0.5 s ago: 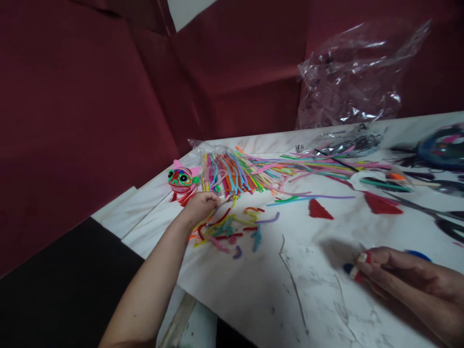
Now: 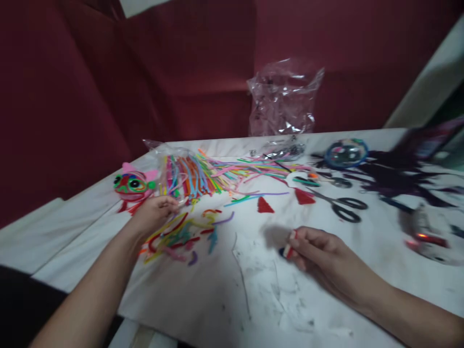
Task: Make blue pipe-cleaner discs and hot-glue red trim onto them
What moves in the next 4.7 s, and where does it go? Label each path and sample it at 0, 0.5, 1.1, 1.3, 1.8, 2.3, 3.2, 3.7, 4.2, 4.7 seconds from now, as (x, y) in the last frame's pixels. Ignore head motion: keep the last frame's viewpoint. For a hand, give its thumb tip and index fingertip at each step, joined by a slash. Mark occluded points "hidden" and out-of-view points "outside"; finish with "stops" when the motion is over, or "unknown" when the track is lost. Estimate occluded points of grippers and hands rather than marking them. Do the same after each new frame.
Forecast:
red and white pipe-cleaner trim: (290, 246) (297, 247) (301, 249) (302, 252) (305, 255) (301, 252) (303, 266) (301, 265) (300, 254) (299, 250)
blue pipe-cleaner disc: (282, 252) hidden hidden hidden hidden hidden hidden hidden hidden (294, 257)
short cream pipe cleaner: (181, 203) (231, 216) (286, 240) (292, 246) (294, 247) (289, 245) (292, 255) (291, 250) (288, 242) (233, 196)
left hand: (182, 209)/(180, 210) (223, 226)/(219, 225) (289, 262)/(287, 263) (290, 257)/(288, 263) (295, 260)/(293, 266) (289, 255)/(288, 260) (286, 253)/(292, 259) (288, 244)/(291, 255) (293, 258)/(284, 258) (239, 201)/(236, 208)
right hand: (292, 238)/(294, 252) (296, 238)/(298, 251) (296, 247)/(300, 256) (295, 250)/(304, 259) (296, 248)/(309, 261) (297, 243)/(304, 259) (294, 265)/(313, 281) (289, 255)/(309, 271) (295, 246)/(303, 260) (297, 241)/(303, 257)

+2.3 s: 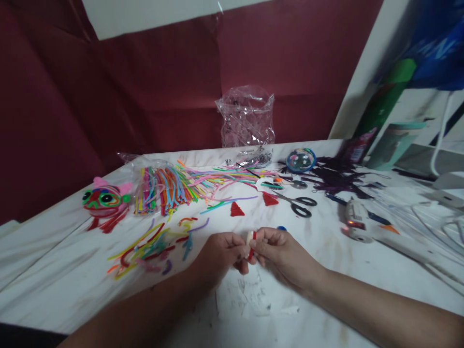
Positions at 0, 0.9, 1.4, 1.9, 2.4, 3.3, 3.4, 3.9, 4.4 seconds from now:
red and white pipe-cleaner trim: (253, 246) (256, 259) (254, 258) (254, 249) stops
short cream pipe cleaner: (249, 243) (251, 251) (250, 247) (248, 241) (206, 204) (212, 203) stops
left hand: (248, 251)/(247, 256) (244, 250)/(249, 254) (244, 242)/(248, 251) (250, 254)/(245, 256) (211, 209)/(209, 216) (195, 230)/(196, 223) (195, 235)/(198, 229) (179, 217)/(181, 218) (157, 239)/(157, 242)
right hand: (249, 239)/(257, 252) (249, 259)/(263, 270) (245, 250)/(261, 262) (248, 242)/(257, 254) (249, 237)/(257, 251) (248, 238)/(255, 252) (248, 238)/(255, 252) (247, 237)/(257, 251) (248, 241)/(256, 254)

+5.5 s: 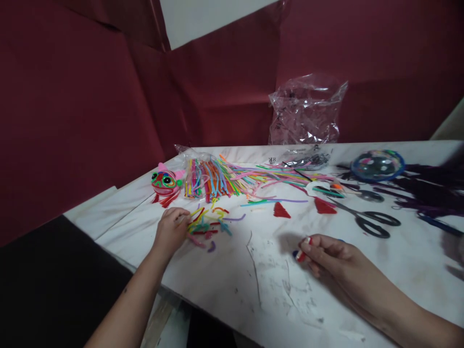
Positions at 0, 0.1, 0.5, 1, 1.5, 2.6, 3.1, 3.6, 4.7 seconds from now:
red and white pipe-cleaner trim: (304, 249) (303, 249) (303, 254) (309, 259) (306, 257) (302, 260) (301, 260) (302, 260) (306, 262)
left hand: (187, 217)/(189, 217) (186, 215)/(187, 216) (183, 214)/(185, 216) (184, 215)/(185, 216) (184, 214)/(185, 215) (167, 210)/(171, 207) (183, 221)/(186, 223) (179, 215)/(181, 214) (158, 210)/(163, 209)
right hand: (301, 241)/(306, 257) (302, 242)/(306, 257) (301, 247)/(308, 263) (303, 248)/(308, 260) (304, 250)/(307, 264) (299, 252)/(303, 267) (298, 251)/(302, 267) (297, 251)/(301, 265) (302, 254)/(305, 270)

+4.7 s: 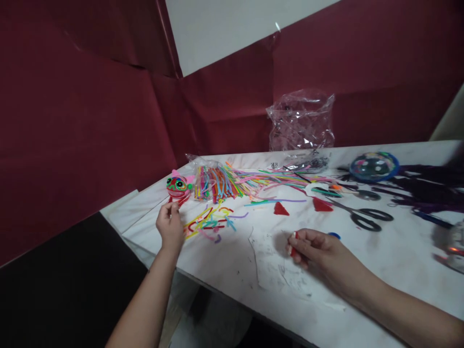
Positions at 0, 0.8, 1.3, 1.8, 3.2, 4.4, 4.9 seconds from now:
red and white pipe-cleaner trim: (293, 244) (286, 259) (284, 255) (285, 257) (300, 232) (302, 225) (302, 225)
short purple pipe cleaner: hidden hidden hidden hidden (281, 214) (295, 228) (293, 229)
left hand: (174, 206)/(178, 207) (250, 221)/(247, 214) (208, 207)/(207, 202) (201, 199)/(201, 196) (279, 222)/(272, 220) (290, 239)/(286, 238) (288, 240)/(289, 242)
right hand: (288, 236)/(294, 252) (282, 257)/(297, 273) (281, 254)/(296, 270) (284, 255)/(298, 272) (293, 225)/(297, 238) (294, 223)/(295, 231) (295, 221)/(299, 232)

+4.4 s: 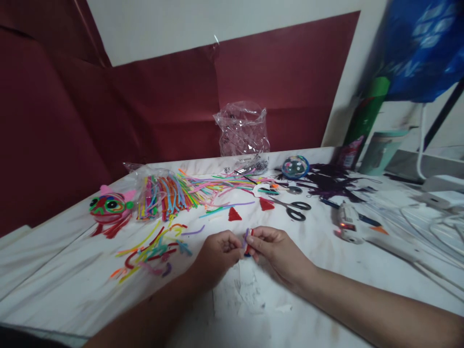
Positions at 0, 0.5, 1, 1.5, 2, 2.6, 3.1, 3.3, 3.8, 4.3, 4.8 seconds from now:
red and white pipe-cleaner trim: (250, 242) (250, 243) (251, 243) (249, 244) (249, 244) (249, 238) (253, 233) stops
short purple pipe cleaner: (246, 241) (245, 243) (248, 240) (248, 240) (247, 246) (239, 238) (233, 231) (229, 226) (227, 222) (224, 220) (221, 218)
black-handled scissors: (288, 206) (288, 206) (288, 206) (288, 206) (288, 206) (288, 206) (288, 206) (288, 206) (288, 205) (300, 207) (253, 233)
left hand: (244, 254)/(239, 253) (242, 255)/(242, 258) (244, 252)/(249, 259) (246, 252)/(245, 259) (244, 255)/(245, 263) (240, 247)/(239, 253) (234, 237)/(236, 240) (231, 233)/(232, 236) (230, 229)/(230, 232) (229, 227)/(227, 230) (225, 227)/(225, 229)
right hand: (244, 238)/(246, 244) (245, 236)/(250, 246) (248, 232)/(254, 243) (248, 233)/(254, 245) (247, 247)/(247, 258) (247, 231)/(252, 239) (255, 226)/(255, 226) (268, 206)/(264, 205) (290, 212)/(288, 205) (300, 212)/(298, 208) (263, 250)/(250, 234)

